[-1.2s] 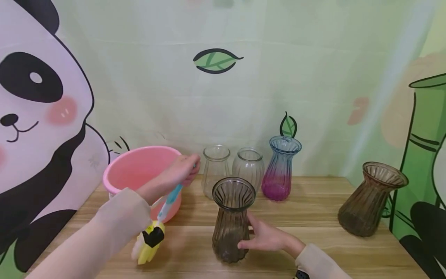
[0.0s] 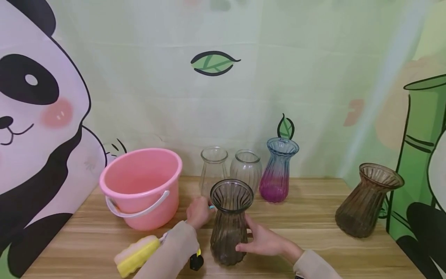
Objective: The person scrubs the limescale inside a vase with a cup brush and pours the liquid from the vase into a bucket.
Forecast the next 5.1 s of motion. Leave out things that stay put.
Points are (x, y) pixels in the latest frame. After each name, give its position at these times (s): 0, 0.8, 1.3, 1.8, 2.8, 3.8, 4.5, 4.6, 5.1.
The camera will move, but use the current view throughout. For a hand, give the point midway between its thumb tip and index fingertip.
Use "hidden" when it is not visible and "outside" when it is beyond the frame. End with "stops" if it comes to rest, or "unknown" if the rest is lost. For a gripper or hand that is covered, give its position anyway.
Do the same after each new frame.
smoky gray ribbed glass vase: (230, 224) (230, 224) (230, 224) (230, 223) (216, 202) (198, 154) (199, 147) (199, 147) (197, 158)
left hand: (211, 203) (213, 191) (172, 167) (114, 166) (109, 173) (109, 174) (109, 174) (108, 174) (118, 164)
right hand: (231, 220) (231, 219) (232, 220) (229, 217) (218, 201) (200, 151) (200, 144) (200, 144) (203, 160)

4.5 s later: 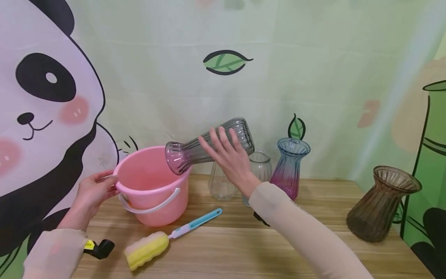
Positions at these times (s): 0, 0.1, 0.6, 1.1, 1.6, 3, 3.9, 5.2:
smoky gray ribbed glass vase: (210, 146) (210, 146) (208, 157) (215, 186) (232, 208) (288, 212) (321, 182) (324, 176)
left hand: (122, 170) (121, 171) (131, 161) (206, 184) (226, 198) (244, 216) (235, 225) (233, 227)
right hand: (211, 143) (212, 143) (214, 159) (217, 187) (231, 202) (282, 208) (313, 185) (337, 191)

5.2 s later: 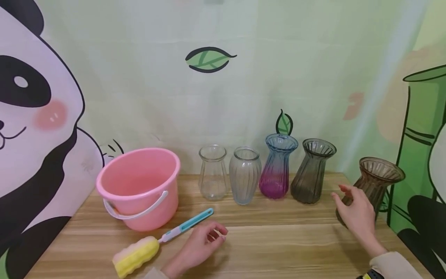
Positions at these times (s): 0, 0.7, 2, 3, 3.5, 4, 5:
brown ribbed glass vase: (368, 191) (367, 195) (325, 202) (243, 218) (231, 223) stops
left hand: (223, 227) (230, 227) (252, 225) (235, 218) (226, 223) (222, 222) (206, 211)
right hand: (326, 185) (363, 187) (314, 192) (238, 211) (227, 217) (227, 217) (231, 224)

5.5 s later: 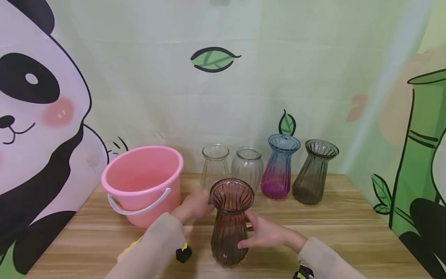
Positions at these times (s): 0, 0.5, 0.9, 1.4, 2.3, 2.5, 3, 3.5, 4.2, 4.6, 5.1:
yellow sponge cup brush with blue handle: (171, 229) (178, 214) (175, 201) (160, 175) (185, 172) (191, 172) (212, 172) (229, 194) (232, 219) (230, 219) (226, 188)
left hand: (209, 200) (212, 167) (171, 153) (109, 152) (128, 140) (141, 134) (185, 123) (226, 148) (232, 172) (229, 169) (222, 139)

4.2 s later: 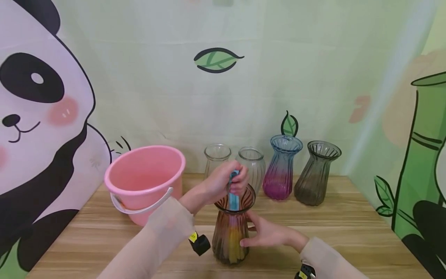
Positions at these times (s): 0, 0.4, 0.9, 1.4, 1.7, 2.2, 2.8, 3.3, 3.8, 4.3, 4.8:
yellow sponge cup brush with blue handle: (234, 219) (233, 219) (229, 188) (234, 207) (234, 219) (233, 219) (232, 189) (234, 208) (234, 220) (233, 206) (234, 189)
left hand: (234, 172) (231, 169) (225, 139) (231, 161) (233, 171) (232, 171) (230, 138) (233, 164) (234, 174) (230, 159) (228, 140)

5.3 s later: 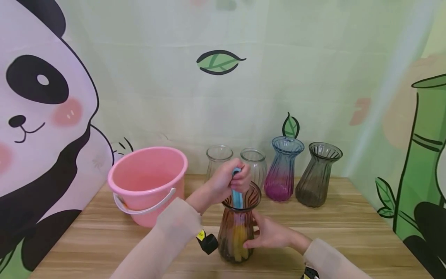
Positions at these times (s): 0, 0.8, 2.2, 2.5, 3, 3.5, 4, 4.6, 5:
yellow sponge cup brush with blue handle: (239, 217) (238, 200) (240, 218) (238, 195) (238, 192) (240, 216) (240, 217) (237, 186) (240, 207)
left hand: (235, 171) (234, 154) (240, 170) (234, 148) (235, 147) (241, 170) (240, 169) (234, 137) (239, 162)

